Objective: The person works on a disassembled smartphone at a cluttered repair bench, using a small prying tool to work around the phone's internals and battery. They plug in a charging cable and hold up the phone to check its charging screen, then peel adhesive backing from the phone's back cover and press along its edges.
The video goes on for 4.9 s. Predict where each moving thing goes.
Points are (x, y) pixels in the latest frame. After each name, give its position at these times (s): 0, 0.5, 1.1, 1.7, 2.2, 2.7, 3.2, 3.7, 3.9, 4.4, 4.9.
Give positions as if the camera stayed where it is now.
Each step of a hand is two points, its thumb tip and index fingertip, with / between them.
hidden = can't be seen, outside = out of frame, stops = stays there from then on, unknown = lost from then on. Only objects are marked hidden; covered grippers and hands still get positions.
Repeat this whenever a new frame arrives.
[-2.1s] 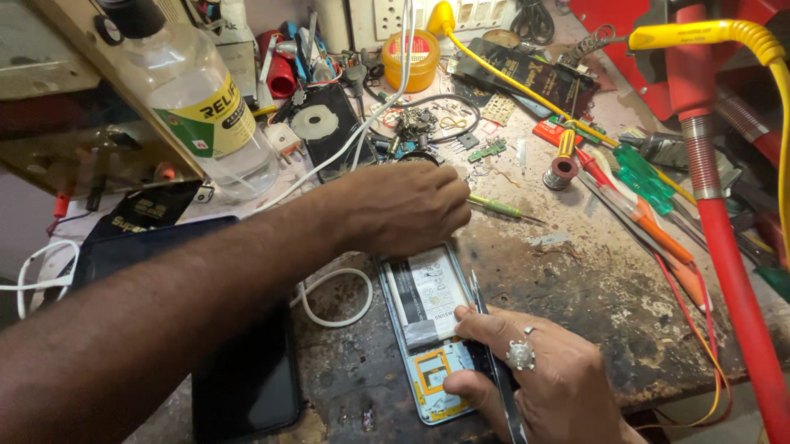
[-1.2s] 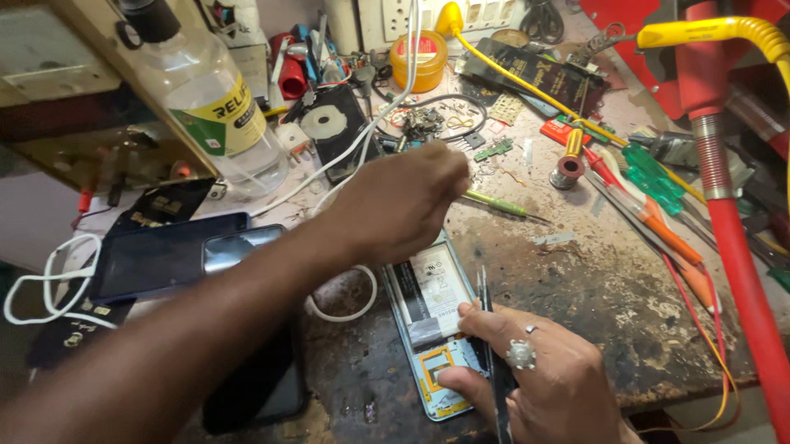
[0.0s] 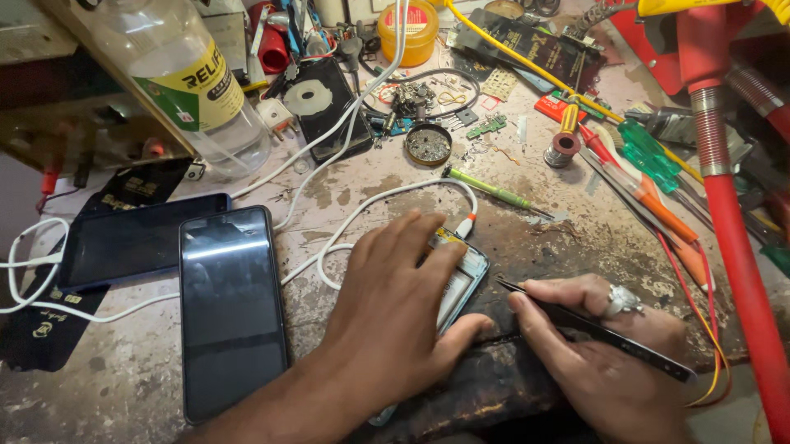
opened light-blue smartphone: (417, 321) (389, 301) (393, 307) (396, 315) (399, 316) (401, 321) (405, 332) stops
black metal tweezers: (595, 331) (560, 340) (525, 344) (587, 340) (579, 343) (582, 346) (627, 320) (638, 318) (615, 314) (600, 312) (603, 313)
left hand: (479, 325)/(455, 247) (470, 315)/(477, 255) (464, 317)/(483, 250) (473, 319)/(484, 254) (471, 312)/(482, 259) (474, 307)/(484, 264) (489, 285)/(475, 285) (481, 260)/(470, 260) (467, 267)/(463, 252) (422, 204)/(421, 220) (451, 290)/(416, 210)
right hand: (524, 310)/(535, 292) (504, 303)/(521, 290) (496, 293)/(498, 280) (519, 316)/(531, 297) (512, 311)/(528, 299) (515, 313)/(529, 298) (557, 285)/(579, 274) (569, 277)/(589, 260) (571, 278)/(566, 244) (562, 282)/(555, 241) (545, 293)/(559, 246)

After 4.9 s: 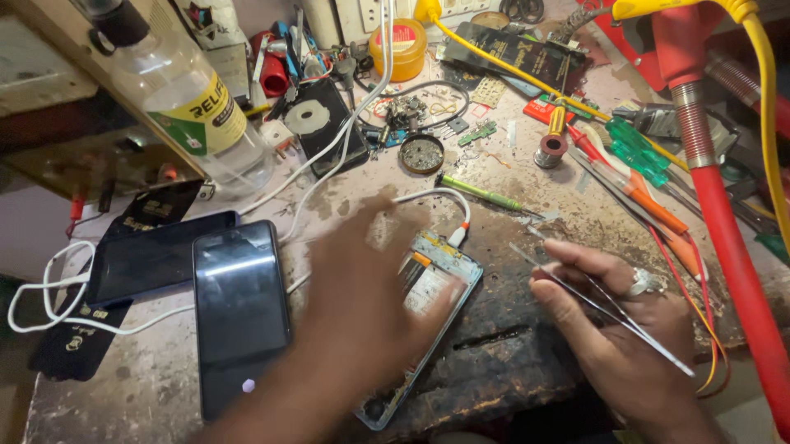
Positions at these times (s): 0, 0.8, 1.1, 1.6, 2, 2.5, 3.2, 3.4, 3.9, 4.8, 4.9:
opened light-blue smartphone: (407, 326) (384, 313) (379, 310) (377, 308) (377, 309) (375, 311) (377, 313) stops
black metal tweezers: (601, 307) (577, 378) (563, 374) (538, 370) (553, 377) (540, 375) (546, 369) (570, 357) (571, 366) stops
left hand: (451, 292)/(414, 217) (451, 342)/(464, 288) (445, 339)/(469, 293) (447, 334)/(471, 290) (445, 335)/(470, 292) (444, 335)/(469, 291) (445, 329)/(468, 287) (465, 312)/(470, 281) (468, 334)/(463, 289) (469, 332)/(465, 272) (469, 335)/(467, 283)
right hand: (544, 290)/(555, 244) (515, 348)/(523, 327) (515, 360)/(519, 336) (500, 346)/(509, 337) (510, 351)/(517, 342) (502, 345)/(507, 338) (492, 330)/(503, 321) (499, 326)/(515, 308) (509, 337)/(515, 324) stops

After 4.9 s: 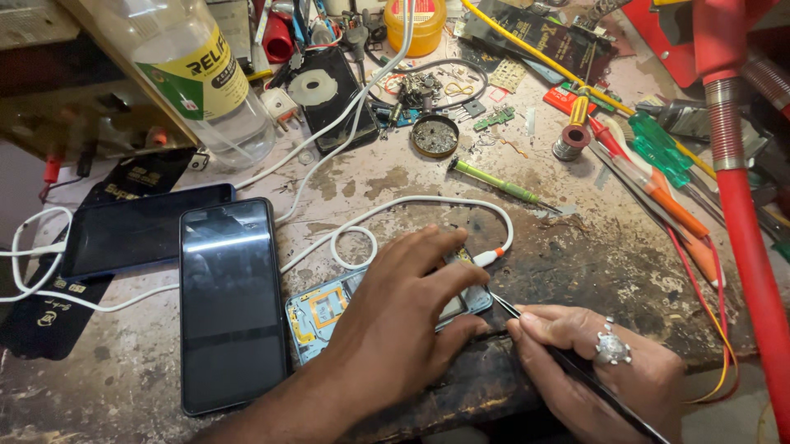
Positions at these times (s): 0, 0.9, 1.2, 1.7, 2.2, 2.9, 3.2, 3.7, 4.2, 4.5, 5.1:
black metal tweezers: (580, 370) (588, 367) (581, 370) (574, 365) (578, 353) (584, 356) (591, 351) (595, 349) (679, 423) (678, 364) (579, 339)
left hand: (480, 331)/(482, 278) (482, 332)/(482, 282) (479, 332)/(485, 287) (477, 328)/(487, 280) (483, 295)/(484, 272) (481, 265)/(475, 256) (475, 253)/(467, 251) (464, 220)/(454, 222) (574, 431)/(557, 422) outside/(538, 417) (478, 326)/(471, 270)
right hand: (517, 336)/(527, 323) (518, 327)/(529, 318) (515, 328)/(526, 318) (505, 315)/(519, 305) (505, 309)/(521, 306) (513, 313)/(535, 313) (518, 312)/(533, 301) (527, 316)/(545, 308) outside/(701, 436) (616, 361)/(634, 349) (515, 308)/(534, 303)

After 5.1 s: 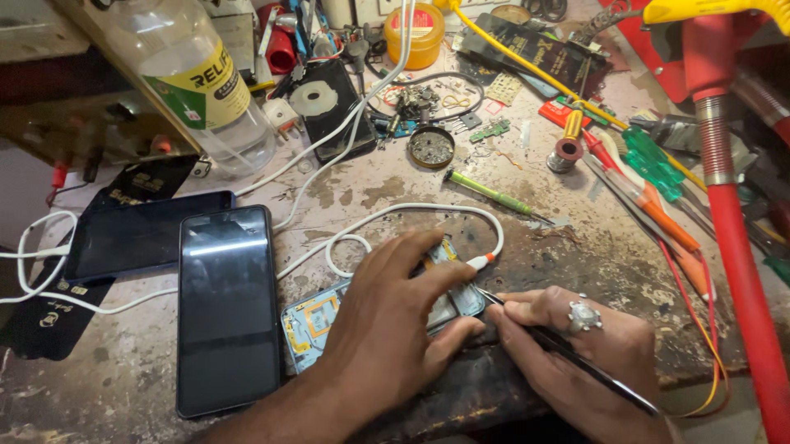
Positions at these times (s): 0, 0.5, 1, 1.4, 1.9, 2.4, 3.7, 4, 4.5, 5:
black metal tweezers: (567, 352) (554, 353) (545, 341) (597, 302) (575, 342) (560, 349) (559, 332) (566, 332) (613, 318) (578, 354)
left hand: (467, 337)/(461, 281) (465, 332)/(466, 277) (466, 334)/(468, 270) (476, 324)/(471, 248) (472, 332)/(463, 272) (467, 333)/(469, 280) (463, 331)/(460, 257) (474, 283)/(461, 265) (458, 264)/(455, 262) (440, 261)/(456, 237)
right hand: (504, 319)/(523, 315) (489, 311)/(505, 303) (485, 299)/(501, 293) (509, 282)/(528, 272) (501, 320)/(513, 304) (498, 314)/(505, 310) (494, 301)/(494, 292) (491, 304)/(497, 296) (517, 296)/(544, 290) (495, 324)/(514, 318)

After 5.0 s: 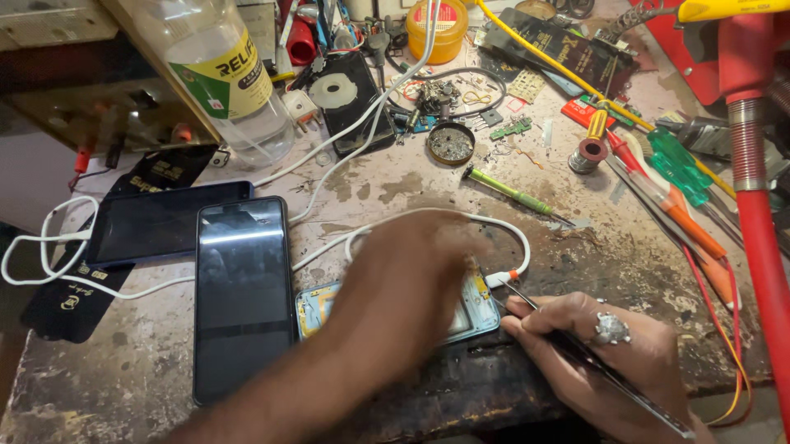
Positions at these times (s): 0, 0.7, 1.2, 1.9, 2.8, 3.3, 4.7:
black metal tweezers: (599, 360) (574, 352) (616, 319) (619, 332) (555, 365) (565, 365) (562, 366)
left hand: (460, 260)/(476, 237) (470, 296)/(487, 284) (490, 297)/(484, 264) (426, 200)/(419, 171) (479, 347)/(479, 273) (483, 348)/(479, 267) (483, 349)/(467, 261)
right hand: (512, 326)/(532, 321) (504, 313)/(512, 306) (515, 291)/(540, 281) (553, 315)/(569, 295) (513, 333)/(529, 322) stops

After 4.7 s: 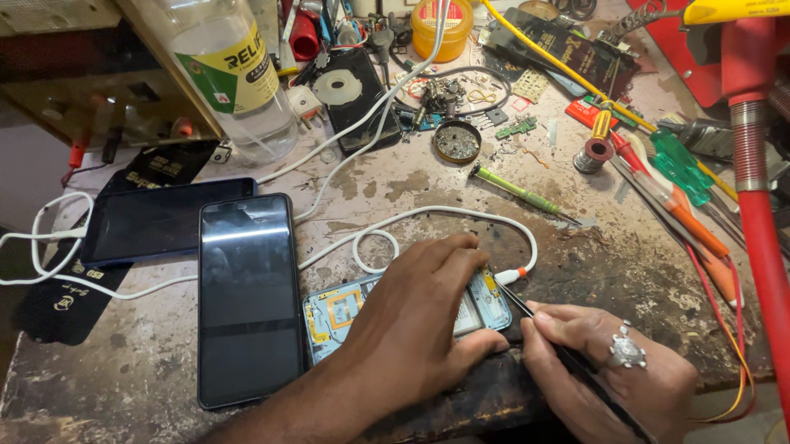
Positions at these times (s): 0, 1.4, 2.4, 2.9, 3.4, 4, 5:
opened light-blue smartphone: (407, 313) (407, 315) (408, 314) (410, 315) (410, 316) (416, 328) (409, 313)
black metal tweezers: (575, 364) (554, 348) (573, 356) (550, 364) (575, 352) (714, 323) (621, 323)
left hand: (495, 347)/(478, 259) (490, 343)/(488, 263) (491, 345)/(493, 274) (495, 344)/(492, 268) (499, 352)/(501, 252) (564, 310)/(553, 284) (470, 299)/(461, 279)
right hand: (528, 331)/(541, 323) (508, 312)/(523, 295) (523, 321)/(533, 311) (518, 328)/(521, 312) (524, 307)/(545, 303) (678, 332)/(689, 309) (551, 301)/(569, 276)

